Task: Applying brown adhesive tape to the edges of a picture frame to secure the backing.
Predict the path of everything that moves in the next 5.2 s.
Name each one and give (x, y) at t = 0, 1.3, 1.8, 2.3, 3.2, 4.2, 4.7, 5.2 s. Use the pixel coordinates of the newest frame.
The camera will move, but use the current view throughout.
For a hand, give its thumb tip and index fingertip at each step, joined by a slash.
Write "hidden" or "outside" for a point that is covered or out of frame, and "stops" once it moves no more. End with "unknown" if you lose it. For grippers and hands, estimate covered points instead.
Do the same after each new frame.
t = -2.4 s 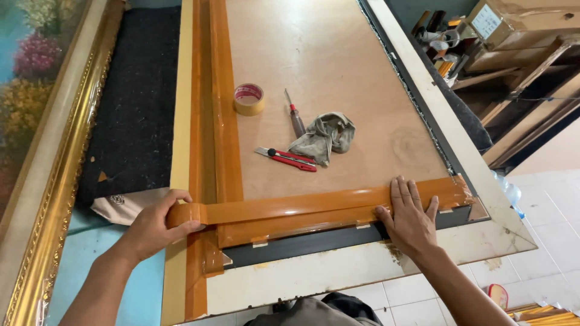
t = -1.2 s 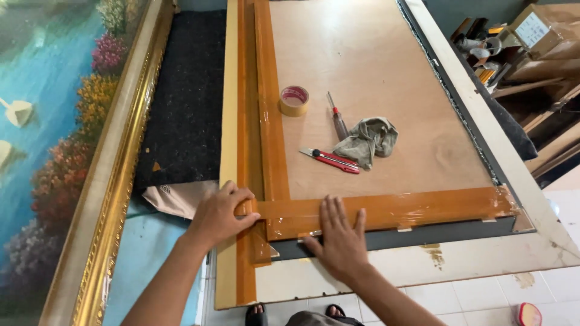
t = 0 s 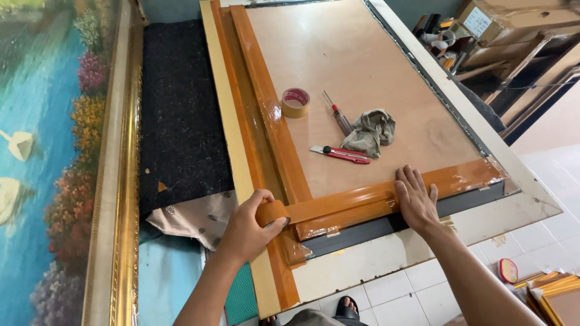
brown packing tape roll: (270, 214) (273, 214) (268, 215) (261, 221) (262, 219) (255, 217) (259, 217) (218, 221)
red utility knife: (342, 154) (342, 154) (342, 154) (342, 154) (342, 154) (307, 227) (302, 234) (299, 179)
left hand: (287, 223)/(275, 203) (289, 220)/(278, 204) (283, 221)/(271, 205) (275, 230)/(260, 210) (275, 227)/(263, 208) (280, 221)/(258, 205) (281, 222)/(262, 204) (232, 219)/(208, 214)
right hand: (397, 180)/(399, 169) (299, 239)/(304, 204) (296, 237)/(301, 205) (328, 216)/(337, 193) (315, 197)/(313, 188) (302, 224)/(306, 215) (297, 230)/(300, 215) (297, 196)/(308, 192)

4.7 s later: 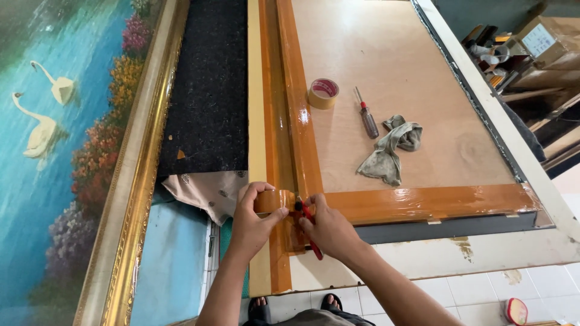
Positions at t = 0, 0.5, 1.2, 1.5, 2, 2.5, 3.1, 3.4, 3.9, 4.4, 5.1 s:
brown packing tape roll: (267, 202) (228, 198) (228, 209) (260, 203) (327, 162) (321, 161) stops
red utility knife: (307, 226) (313, 172) (302, 162) (321, 146) (330, 146) stops
grey cloth rag: (391, 149) (391, 149) (391, 149) (391, 149) (465, 175) (318, 204) (418, 180) (344, 199) (436, 192) (526, 209) outside
left hand: (288, 210)/(272, 189) (241, 197)/(219, 188) (233, 209)/(218, 204) (271, 207)/(262, 212) (334, 176)/(336, 167) (269, 190)/(260, 200) (270, 189)/(257, 199) (270, 188)/(257, 201) (275, 189)/(264, 197) (365, 230)/(355, 199) (395, 234)/(384, 198)
right hand: (302, 222)/(308, 208) (308, 188)/(320, 186) (298, 168)/(309, 162) (331, 136)/(338, 127) (472, 186)/(477, 174) (310, 230)/(306, 205) (384, 202)/(400, 189) (315, 214)/(325, 191) (382, 195)/(403, 180) (457, 206)/(473, 194) (512, 203)/(521, 192)

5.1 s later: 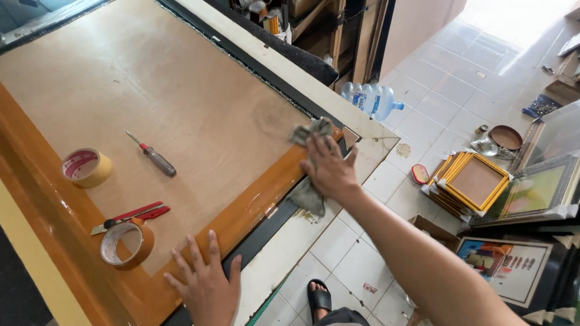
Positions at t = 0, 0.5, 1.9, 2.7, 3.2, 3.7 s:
grey cloth rag: (311, 163) (307, 164) (326, 151) (271, 186) (155, 311) (187, 280)
left hand: (240, 256)/(209, 232) (310, 269)/(277, 209) (306, 267)/(275, 220) (111, 321)/outside outside outside
right hand: (300, 160)/(308, 139) (296, 166)/(302, 144) (324, 148)/(321, 134) (281, 181)/(283, 186) (180, 302)/(174, 286) (209, 262)/(208, 257)

